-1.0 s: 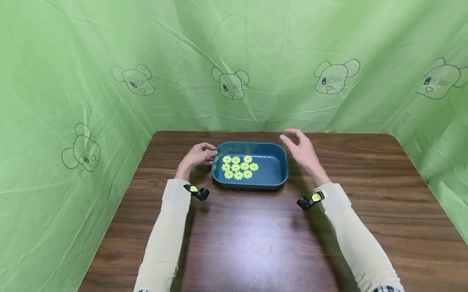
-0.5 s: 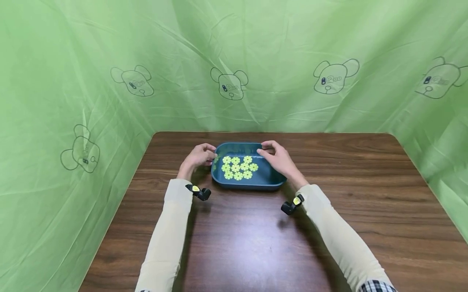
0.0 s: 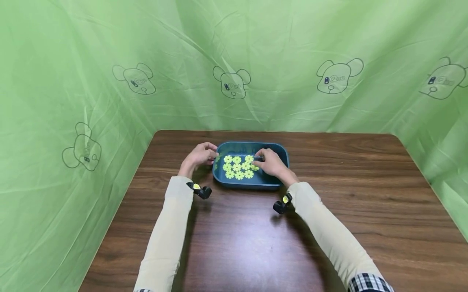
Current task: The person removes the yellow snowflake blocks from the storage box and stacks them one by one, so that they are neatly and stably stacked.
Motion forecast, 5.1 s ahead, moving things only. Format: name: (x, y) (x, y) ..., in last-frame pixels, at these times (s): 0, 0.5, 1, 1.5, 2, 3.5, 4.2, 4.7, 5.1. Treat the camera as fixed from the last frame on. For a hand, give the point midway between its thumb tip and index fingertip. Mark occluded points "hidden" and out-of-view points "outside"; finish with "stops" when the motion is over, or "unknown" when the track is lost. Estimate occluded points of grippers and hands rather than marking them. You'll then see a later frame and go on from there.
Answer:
yellow snowflake block: (254, 167) (255, 167) (253, 161) (265, 148) (293, 148) (308, 167) stops
right hand: (253, 160) (255, 167) (256, 159) (269, 146) (297, 147) (316, 163) (307, 146) (284, 142) (266, 148)

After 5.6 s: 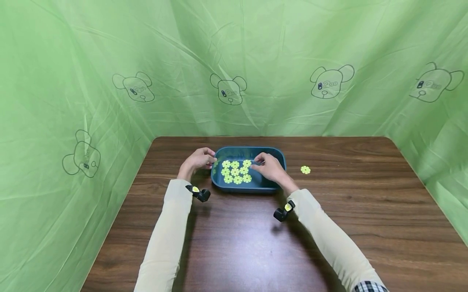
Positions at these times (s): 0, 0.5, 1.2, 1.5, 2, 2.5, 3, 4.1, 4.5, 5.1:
yellow snowflake block: (247, 178) (247, 178) (247, 178) (247, 175) (249, 165) (262, 156) (280, 152) (307, 166) stops
right hand: (252, 164) (247, 174) (248, 180) (249, 174) (252, 165) (265, 155) (285, 151) (312, 166) stops

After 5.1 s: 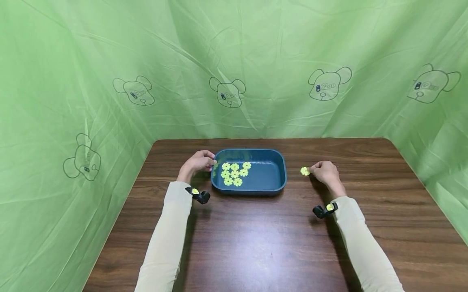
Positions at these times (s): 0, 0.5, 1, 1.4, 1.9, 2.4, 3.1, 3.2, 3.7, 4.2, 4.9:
yellow snowflake block: (246, 165) (246, 165) (246, 165) (246, 165) (246, 165) (246, 165) (246, 166) (246, 166) (249, 170) (248, 169) (256, 157)
right hand: (311, 171) (310, 161) (300, 152) (285, 149) (264, 155) (253, 161) (246, 165) (246, 165) (249, 170) (249, 167) (259, 155)

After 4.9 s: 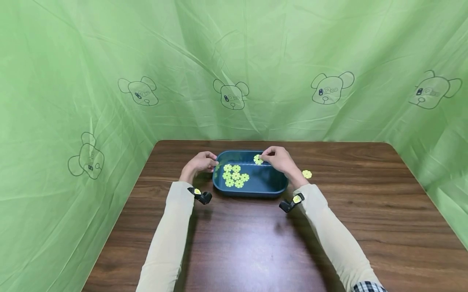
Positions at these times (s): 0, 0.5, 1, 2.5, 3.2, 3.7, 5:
yellow snowflake block: (258, 159) (275, 155) (289, 156) (307, 173) stops
right hand: (261, 157) (279, 153) (294, 154) (313, 172) (313, 163) (300, 154) (259, 163)

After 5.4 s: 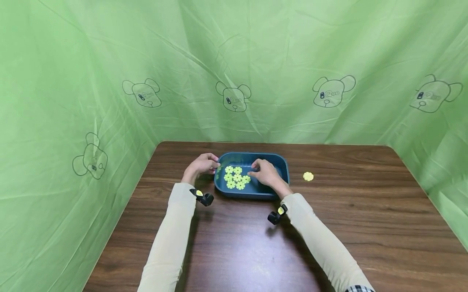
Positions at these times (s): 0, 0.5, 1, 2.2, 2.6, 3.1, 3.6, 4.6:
yellow snowflake block: (246, 179) (246, 179) (247, 180) (263, 164) (274, 162) (288, 163) (301, 167) (309, 174)
right hand: (249, 171) (245, 179) (248, 180) (266, 163) (279, 161) (293, 162) (306, 166) (315, 175)

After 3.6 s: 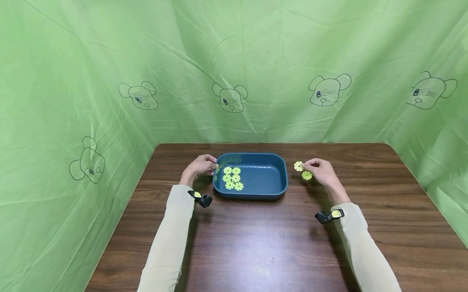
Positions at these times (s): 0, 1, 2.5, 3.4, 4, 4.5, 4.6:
yellow snowflake block: (298, 166) (307, 174) stops
right hand: (304, 165) (313, 174) (306, 159) (273, 163) (249, 172) (239, 180) (239, 182)

